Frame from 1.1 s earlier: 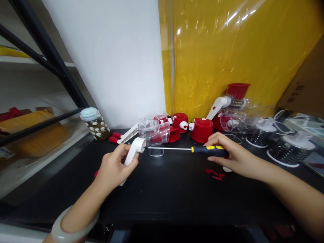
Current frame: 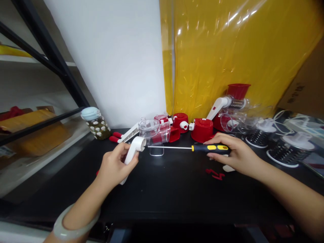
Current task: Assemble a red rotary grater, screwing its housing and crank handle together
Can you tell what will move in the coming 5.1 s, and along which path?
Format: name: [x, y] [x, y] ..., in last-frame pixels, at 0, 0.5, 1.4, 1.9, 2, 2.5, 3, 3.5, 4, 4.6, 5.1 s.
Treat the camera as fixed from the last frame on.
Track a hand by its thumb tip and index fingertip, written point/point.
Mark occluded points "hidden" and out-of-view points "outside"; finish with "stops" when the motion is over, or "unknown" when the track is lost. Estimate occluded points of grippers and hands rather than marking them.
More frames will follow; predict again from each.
white crank handle with red grip: [130, 155] [130, 156] [127, 156] [127, 155] [127, 155] [127, 155] [127, 155] [127, 156] [128, 157] [135, 167] [137, 167]
black and yellow screwdriver: [189, 148] [188, 153] [186, 149] [187, 151] [187, 151] [186, 150] [187, 151] [188, 149] [190, 151] [191, 156] [189, 157]
left hand: [137, 156]/[133, 153] [136, 156]/[134, 153] [134, 156]/[130, 154] [134, 155]/[129, 153] [134, 155]/[129, 153] [135, 155]/[129, 153] [134, 155]/[129, 152] [135, 155]/[130, 153] [137, 155]/[133, 152] [142, 159]/[142, 159] [144, 161]/[143, 161]
right hand: [208, 156]/[207, 148] [206, 148]/[208, 159] [212, 155]/[204, 147] [213, 161]/[211, 150] [213, 160]/[212, 153] [209, 151]/[207, 153] [208, 150]/[207, 147] [210, 154]/[206, 145] [211, 161]/[207, 152] [208, 162]/[205, 158] [206, 164]/[200, 153]

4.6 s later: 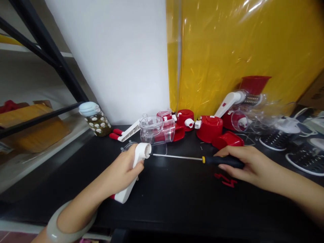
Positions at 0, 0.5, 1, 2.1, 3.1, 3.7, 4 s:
black and yellow screwdriver: [198, 159] [196, 161] [196, 163] [199, 168] [197, 169] [198, 163] [198, 163]
left hand: [142, 161]/[142, 160] [144, 163]/[144, 163] [144, 164]/[143, 164] [146, 167]/[146, 166] [145, 165]/[145, 164] [144, 165]/[146, 164] [144, 164]/[147, 162]
right hand: [220, 168]/[216, 163] [217, 171]/[210, 157] [217, 173]/[211, 163] [216, 175]/[212, 171] [215, 172]/[211, 172] [222, 171]/[215, 163] [227, 173]/[213, 164]

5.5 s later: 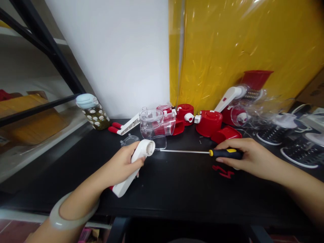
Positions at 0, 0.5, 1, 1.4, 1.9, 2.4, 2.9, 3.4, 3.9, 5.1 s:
black and yellow screwdriver: [202, 153] [201, 155] [200, 154] [199, 155] [199, 157] [200, 161] [200, 153] [201, 155] [200, 148] [198, 154]
right hand: [218, 161]/[216, 154] [219, 161]/[215, 155] [218, 162]/[213, 154] [217, 161]/[211, 154] [217, 163]/[210, 154] [213, 168]/[208, 161] [219, 159]/[219, 153] [219, 146]/[218, 149] [229, 148]/[223, 138] [227, 153]/[221, 144]

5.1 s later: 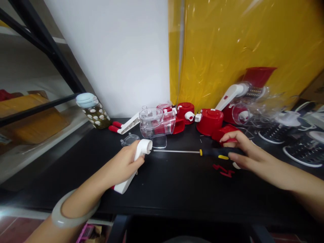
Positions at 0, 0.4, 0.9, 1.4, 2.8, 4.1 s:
black and yellow screwdriver: [198, 153] [197, 154] [199, 150] [196, 148] [200, 150] [206, 152]
right hand: [227, 152]/[221, 143] [222, 160]/[223, 158] [223, 143]/[219, 143] [224, 157]/[220, 148] [226, 149]/[224, 150] [226, 159]/[223, 150]

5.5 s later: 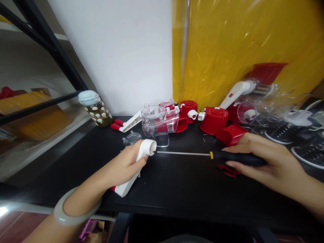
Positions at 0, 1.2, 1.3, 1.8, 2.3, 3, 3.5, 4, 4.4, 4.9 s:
white crank handle with red grip: [137, 162] [131, 156] stops
black and yellow screwdriver: [210, 155] [200, 153] [201, 154] [203, 154] [203, 153] [204, 152] [203, 152] [202, 153] stops
left hand: [146, 156]/[149, 153] [142, 149]/[142, 148] [141, 149]/[141, 148] [142, 153]/[145, 148] [140, 151]/[141, 148] [141, 152]/[145, 145] [141, 151]/[142, 147] [141, 151]/[144, 144] [140, 152]/[145, 139] [141, 152]/[144, 147]
right hand: [229, 163]/[226, 153] [225, 165]/[220, 153] [226, 164]/[220, 154] [221, 144]/[222, 157] [227, 161]/[225, 150] [226, 148]/[220, 153] [226, 163]/[224, 154] [222, 161]/[219, 155] [219, 156]/[220, 160] [224, 165]/[223, 152]

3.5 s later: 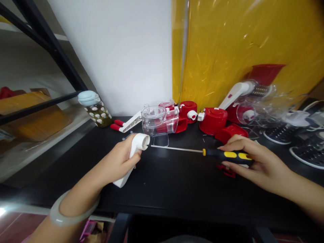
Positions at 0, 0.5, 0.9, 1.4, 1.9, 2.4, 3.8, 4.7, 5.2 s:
black and yellow screwdriver: [202, 152] [202, 153] [202, 155] [203, 154] [207, 154] [210, 156] [203, 153] [205, 153] [207, 152]
left hand: [141, 152]/[142, 147] [141, 152]/[144, 144] [140, 152]/[145, 139] [141, 152]/[144, 147] [142, 154]/[143, 153] [143, 156]/[144, 155] [141, 153]/[144, 147] stops
right hand: [226, 163]/[223, 154] [222, 161]/[219, 155] [219, 156]/[219, 161] [224, 165]/[223, 153] [236, 162]/[229, 163] [239, 162]/[236, 170] [220, 161]/[218, 152] [222, 159]/[220, 152] [226, 163]/[225, 156]

